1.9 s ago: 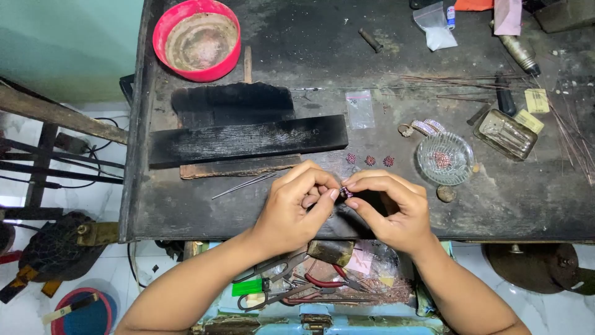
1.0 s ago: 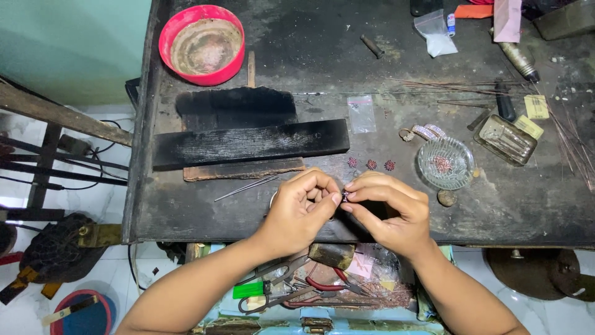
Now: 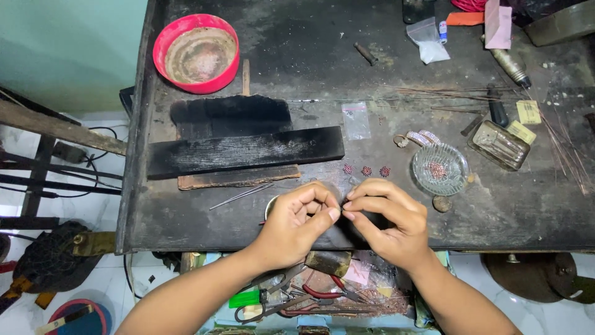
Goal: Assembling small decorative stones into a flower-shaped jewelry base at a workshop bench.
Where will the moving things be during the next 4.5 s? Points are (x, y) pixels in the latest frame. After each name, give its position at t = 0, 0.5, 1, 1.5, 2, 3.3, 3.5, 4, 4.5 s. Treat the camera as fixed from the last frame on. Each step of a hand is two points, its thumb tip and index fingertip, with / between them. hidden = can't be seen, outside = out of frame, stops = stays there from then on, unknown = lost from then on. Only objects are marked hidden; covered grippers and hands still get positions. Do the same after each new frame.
flower-shaped jewelry base with red stones: (346, 207) (343, 207) (342, 208) (365, 194) (368, 184) (347, 200) (347, 197) (341, 205) (341, 209)
right hand: (346, 207)/(348, 210) (345, 210)/(345, 210) (345, 212)/(344, 216) (371, 193)/(372, 191) (367, 190)/(373, 180) (346, 205)/(351, 198) (347, 202)/(346, 200) (340, 209)/(340, 211) (342, 212)/(341, 214)

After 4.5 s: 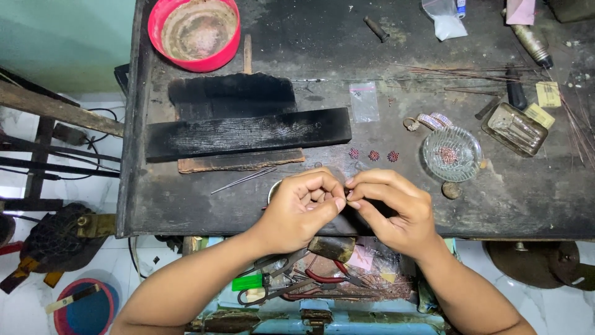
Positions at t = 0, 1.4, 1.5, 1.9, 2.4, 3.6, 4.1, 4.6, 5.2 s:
flower-shaped jewelry base with red stones: (349, 194) (364, 174) (360, 178) (352, 185) (300, 138) (318, 156) hidden hidden hidden
left hand: (344, 201)/(345, 200) (340, 184)/(345, 177) (343, 187)/(345, 175) (349, 190)/(350, 176) (304, 148)/(295, 136) (323, 166)/(322, 145) (343, 170)/(347, 172) (358, 169)/(354, 170) (379, 161)/(384, 163)
right hand: (350, 196)/(349, 198) (373, 178)/(380, 161) (366, 181)/(372, 165) (365, 181)/(369, 164) (487, 136)/(475, 136) (437, 156)/(438, 151) (444, 160)/(445, 154) (434, 176)/(431, 176) (447, 226)/(449, 222)

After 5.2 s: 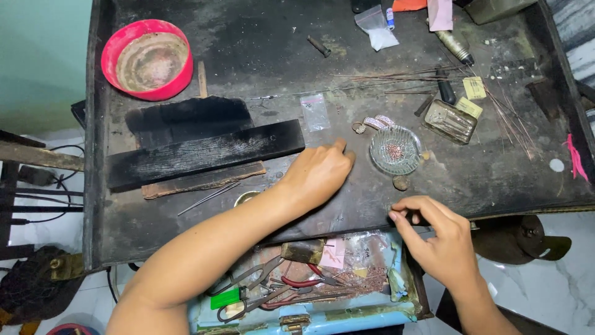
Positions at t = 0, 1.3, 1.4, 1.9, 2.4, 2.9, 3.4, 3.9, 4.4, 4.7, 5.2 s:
flower-shaped jewelry base with red stones: hidden (265, 180) (266, 181) (268, 185) (270, 186) (267, 188) (270, 190) (271, 193) (277, 205) (283, 204) (286, 205)
left hand: (333, 163)/(338, 165) (264, 187)/(267, 177) (265, 189)/(266, 181) (276, 194)/(272, 177) (277, 197)/(272, 180) (278, 200)/(270, 179) (279, 201)/(273, 177) (275, 203)/(278, 186) (281, 214)/(281, 195) (283, 215)/(284, 197) (283, 209)/(284, 196)
right hand: (394, 215)/(395, 211) (308, 198)/(305, 196) (307, 203)/(304, 201) (319, 217)/(324, 205) (317, 219)/(318, 207) (310, 222)/(312, 218) (312, 223)/(322, 212) (310, 221)/(316, 211) (305, 212)/(304, 212) (304, 209)/(304, 209) (305, 209)/(313, 203)

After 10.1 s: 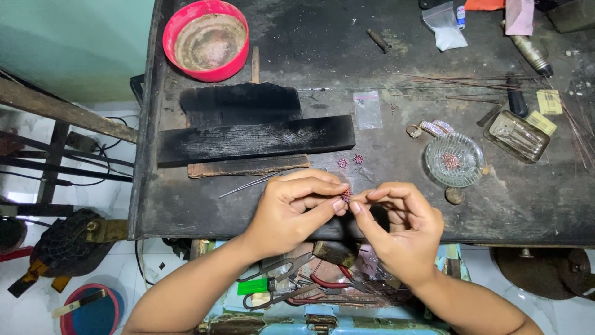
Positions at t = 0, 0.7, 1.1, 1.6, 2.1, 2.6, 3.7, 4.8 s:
flower-shaped jewelry base with red stones: (346, 195) (345, 197) (344, 197) (343, 201) (327, 180) (316, 165) (317, 165) (336, 202)
left hand: (341, 204)/(347, 191) (341, 209)/(345, 195) (342, 210)/(345, 197) (342, 208)/(339, 205) (326, 189)/(321, 187) (313, 173)/(311, 167) (313, 170)/(312, 165) (332, 211)/(332, 205)
right hand: (356, 208)/(372, 198) (354, 208)/(372, 200) (353, 210)/(370, 203) (352, 213)/(368, 206) (389, 180)/(402, 173) (348, 202)/(347, 197) (351, 200)/(347, 194) (355, 210)/(356, 207)

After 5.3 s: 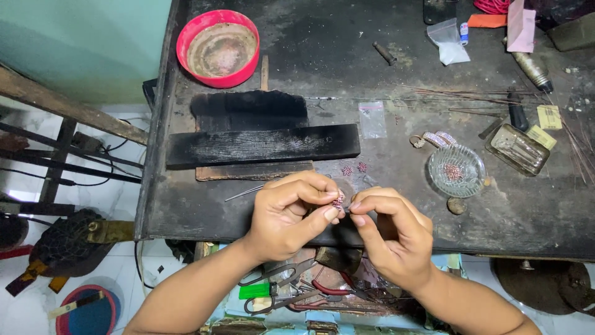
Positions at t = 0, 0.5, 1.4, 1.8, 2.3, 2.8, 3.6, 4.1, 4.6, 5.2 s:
flower-shaped jewelry base with red stones: (339, 202) (345, 217) (347, 217) (348, 216) (348, 215) (348, 216) (341, 215) stops
left hand: (336, 211)/(334, 205) (337, 220)/(334, 215) (338, 221)/(337, 215) (340, 221)/(339, 215) (340, 219)/(339, 214) (338, 222)/(340, 213) (335, 220)/(329, 216) stops

